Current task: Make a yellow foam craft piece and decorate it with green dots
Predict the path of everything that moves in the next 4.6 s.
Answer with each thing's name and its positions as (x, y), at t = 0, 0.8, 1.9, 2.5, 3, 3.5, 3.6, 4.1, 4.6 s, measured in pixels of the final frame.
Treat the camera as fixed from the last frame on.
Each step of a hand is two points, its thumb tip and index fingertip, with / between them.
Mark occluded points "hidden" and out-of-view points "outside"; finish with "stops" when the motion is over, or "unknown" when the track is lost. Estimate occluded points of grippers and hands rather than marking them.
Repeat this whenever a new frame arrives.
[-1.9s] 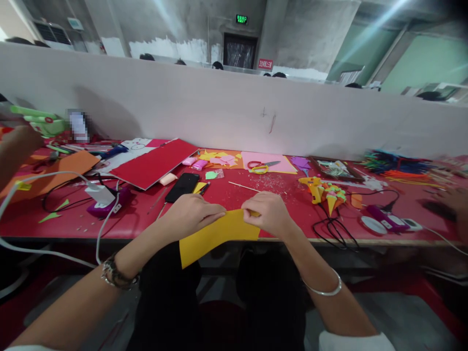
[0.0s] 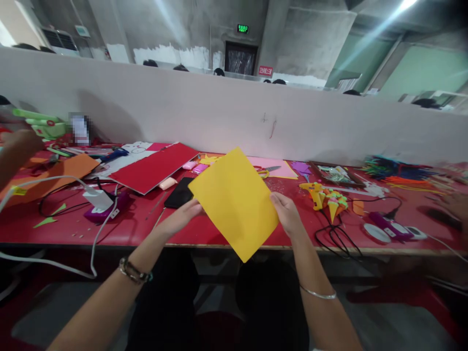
yellow craft sheet: (235, 203) (231, 216) (236, 223) (238, 225) (240, 228) stops
left hand: (203, 202)/(216, 196) (238, 194)/(234, 190) (240, 205)/(238, 197) (239, 207)/(237, 202) (238, 206)/(234, 203) (236, 204)/(234, 202) (236, 204)/(234, 202) (237, 206)/(235, 206) (235, 202)/(236, 208)
right hand: (271, 196)/(265, 201) (227, 210)/(231, 198) (230, 216)/(235, 204) (230, 216)/(234, 206) (231, 213)/(233, 205) (232, 212)/(234, 207) (232, 212)/(234, 207) (233, 211)/(235, 207) (233, 210)/(233, 201)

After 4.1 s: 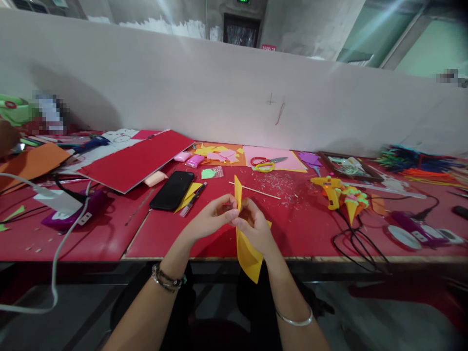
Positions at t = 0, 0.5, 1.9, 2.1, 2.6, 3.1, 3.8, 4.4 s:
yellow craft sheet: (246, 244) (248, 243) (246, 240) (244, 240) (240, 238) (242, 237) (252, 228) (266, 219)
yellow craft sheet: hidden hidden (205, 251) (199, 251) (194, 250) (193, 248) (192, 231) (197, 224)
left hand: (239, 212)/(237, 210) (237, 206)/(238, 213) (211, 179)/(210, 195) (207, 176)/(197, 191) (202, 177)/(194, 192) (198, 177)/(192, 192) (177, 174)/(170, 189) (175, 174)/(167, 188)
right hand: (234, 218)/(237, 212) (234, 217)/(234, 204) (261, 202)/(253, 199) (262, 199)/(256, 200) (260, 199)/(259, 211) (264, 200)/(266, 213) (279, 196)/(281, 211) (296, 198)/(297, 213)

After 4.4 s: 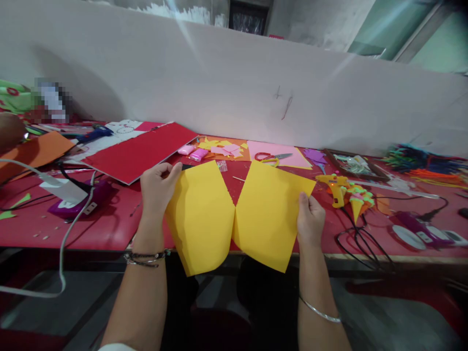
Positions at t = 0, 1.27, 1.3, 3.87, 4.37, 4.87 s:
yellow craft sheet: (271, 214) (309, 203) (311, 203) (246, 189) (235, 192) (252, 203)
yellow craft sheet: (201, 217) (210, 205) (210, 206) (229, 175) stops
left hand: (180, 166)/(172, 180) (178, 169)/(175, 178) (178, 169)/(174, 178) (232, 188)/(235, 188) (233, 191)/(234, 193) (248, 207)/(252, 211)
right hand: (303, 194)/(303, 210) (351, 206)/(339, 204) (353, 206)/(340, 204) (261, 208)/(261, 188) (254, 212)/(258, 187) (263, 200)/(262, 193)

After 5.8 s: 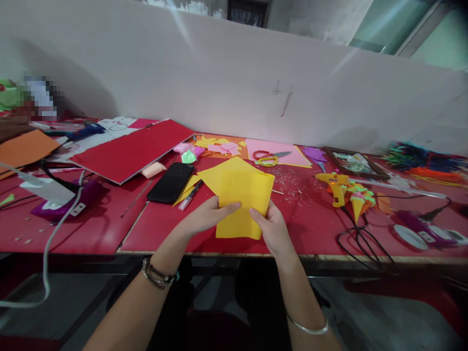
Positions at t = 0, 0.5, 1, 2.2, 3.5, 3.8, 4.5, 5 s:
yellow craft sheet: (244, 204) (241, 206) (244, 206) (245, 220) (239, 229) (235, 226) (232, 221) (229, 211)
left hand: (242, 204)/(243, 206) (241, 201)/(237, 210) (242, 198)/(227, 213) (246, 211)/(231, 222) (241, 213)/(225, 224) (236, 211)/(215, 220) (233, 207)/(216, 217) (229, 202)/(222, 209)
right hand: (251, 208)/(252, 194) (252, 206)/(250, 194) (258, 202)/(252, 195) (263, 201)/(262, 193) (272, 199)/(259, 205) (264, 201)/(252, 205) (256, 204)/(244, 211) (250, 208)/(236, 215)

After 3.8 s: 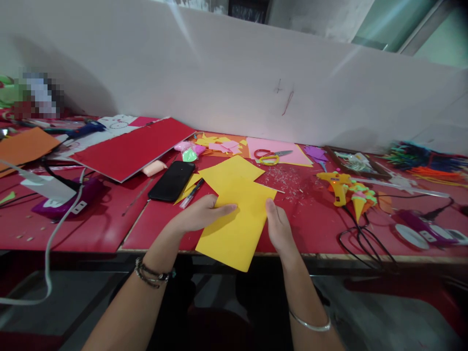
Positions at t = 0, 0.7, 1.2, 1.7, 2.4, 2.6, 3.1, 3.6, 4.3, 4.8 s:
yellow craft sheet: (237, 224) (234, 220) (231, 210) (229, 205) (224, 195) (222, 193) (224, 187) (236, 206) (229, 237) (246, 219)
left hand: (238, 209)/(217, 218) (235, 205)/(218, 215) (231, 201)/(224, 207) (227, 195)/(224, 204) (220, 185)/(223, 189) (218, 183)/(220, 187) (220, 184)/(222, 183) (232, 193)/(234, 174) (234, 207)/(234, 210) (206, 190)/(206, 194)
right hand: (266, 200)/(254, 204) (258, 203)/(245, 210) (252, 206)/(238, 214) (246, 209)/(237, 226) (246, 210)/(237, 224) (247, 209)/(243, 227) (259, 203)/(254, 211) (262, 202)/(257, 205) (252, 206)/(251, 214) (280, 197)/(279, 206)

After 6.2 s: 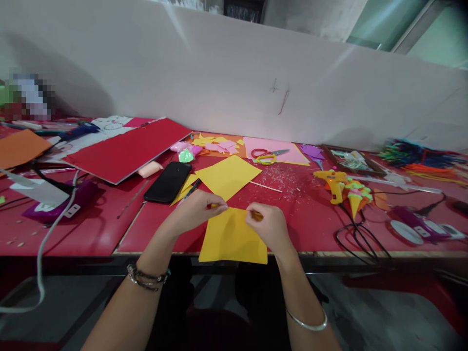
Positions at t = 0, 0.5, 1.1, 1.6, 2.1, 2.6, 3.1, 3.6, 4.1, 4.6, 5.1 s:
yellow craft sheet: (234, 235) (219, 223) (228, 238) (233, 233) (231, 230) (236, 240) (231, 231) (227, 221) (224, 235) (236, 221) (250, 195)
left hand: (226, 206)/(222, 216) (208, 197)/(206, 202) (233, 210)/(233, 212) (220, 204)/(220, 207) (224, 200)/(221, 201) (237, 213)/(227, 218) (229, 205)/(213, 216) (219, 199)/(203, 209) (235, 210)/(236, 212) (212, 196)/(213, 198) (226, 196)/(228, 184)
right hand: (250, 214)/(247, 216) (270, 206)/(267, 209) (242, 212)/(237, 216) (253, 208)/(249, 213) (255, 208)/(249, 212) (243, 214)/(238, 217) (256, 211)/(254, 214) (270, 203)/(265, 202) (243, 212)/(237, 215) (260, 204)/(255, 208) (277, 194)/(272, 195)

